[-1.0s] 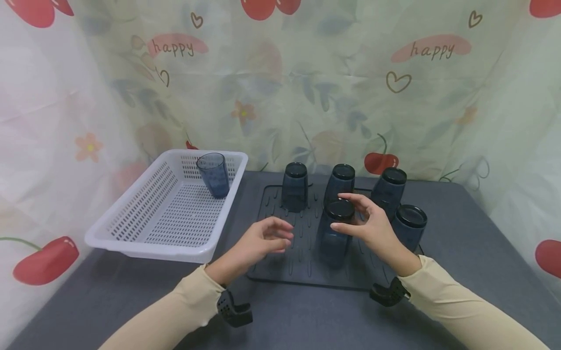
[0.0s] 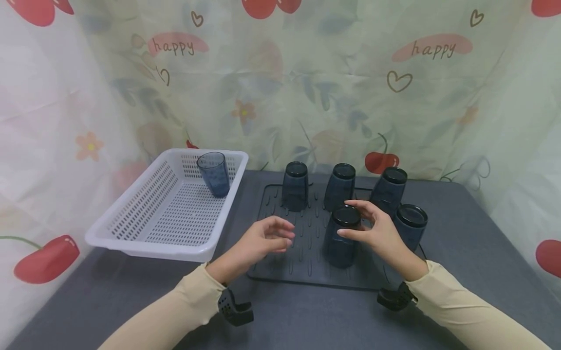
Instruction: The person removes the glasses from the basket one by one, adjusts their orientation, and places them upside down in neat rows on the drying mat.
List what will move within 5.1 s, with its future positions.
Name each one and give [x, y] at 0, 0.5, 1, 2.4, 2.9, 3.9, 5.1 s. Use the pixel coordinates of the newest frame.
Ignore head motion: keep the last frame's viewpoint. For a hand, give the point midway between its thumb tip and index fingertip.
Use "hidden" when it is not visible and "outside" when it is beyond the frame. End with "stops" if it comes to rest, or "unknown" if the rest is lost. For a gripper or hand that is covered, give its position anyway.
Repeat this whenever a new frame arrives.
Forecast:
left hand: [293, 233] [293, 233] [296, 229] [216, 134] [199, 145] [207, 156] unknown

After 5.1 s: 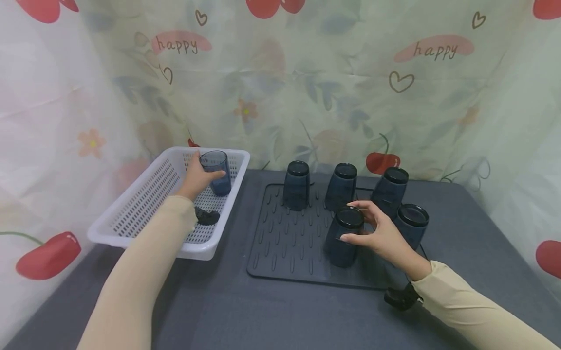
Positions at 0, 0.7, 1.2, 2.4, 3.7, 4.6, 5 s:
dark blue translucent glass: hidden [215, 174] [213, 176] [212, 182] [201, 166] [241, 150] [272, 158]
right hand: [343, 218] [343, 218] [343, 217] [343, 218] [350, 200] [355, 179] [347, 174]

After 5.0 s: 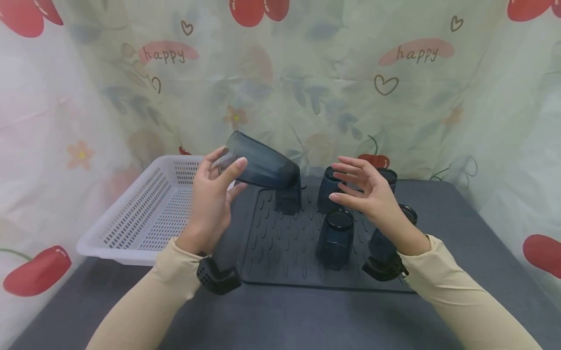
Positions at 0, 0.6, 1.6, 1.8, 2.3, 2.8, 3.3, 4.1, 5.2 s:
dark blue translucent glass: [259, 163] [294, 174] [310, 185] [312, 186] [313, 192] [311, 198] [307, 205] [308, 204] [290, 220]
left hand: [237, 155] [264, 170] [281, 176] [283, 177] [289, 193] [296, 214] [299, 221] [278, 210] [265, 248]
right hand: [335, 176] [323, 177] [323, 188] [326, 187] [331, 184] [326, 181] [314, 184] [310, 184] [288, 200]

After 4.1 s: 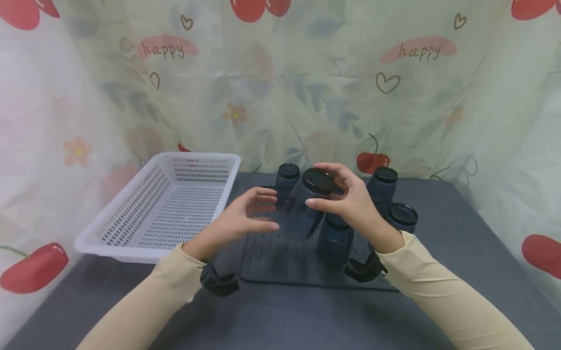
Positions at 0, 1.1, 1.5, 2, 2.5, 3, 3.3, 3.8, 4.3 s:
dark blue translucent glass: [309, 203] [290, 219] [286, 224] [284, 227] stops
left hand: [278, 208] [264, 247] stops
right hand: [311, 183] [288, 198] [282, 204] [280, 207] stops

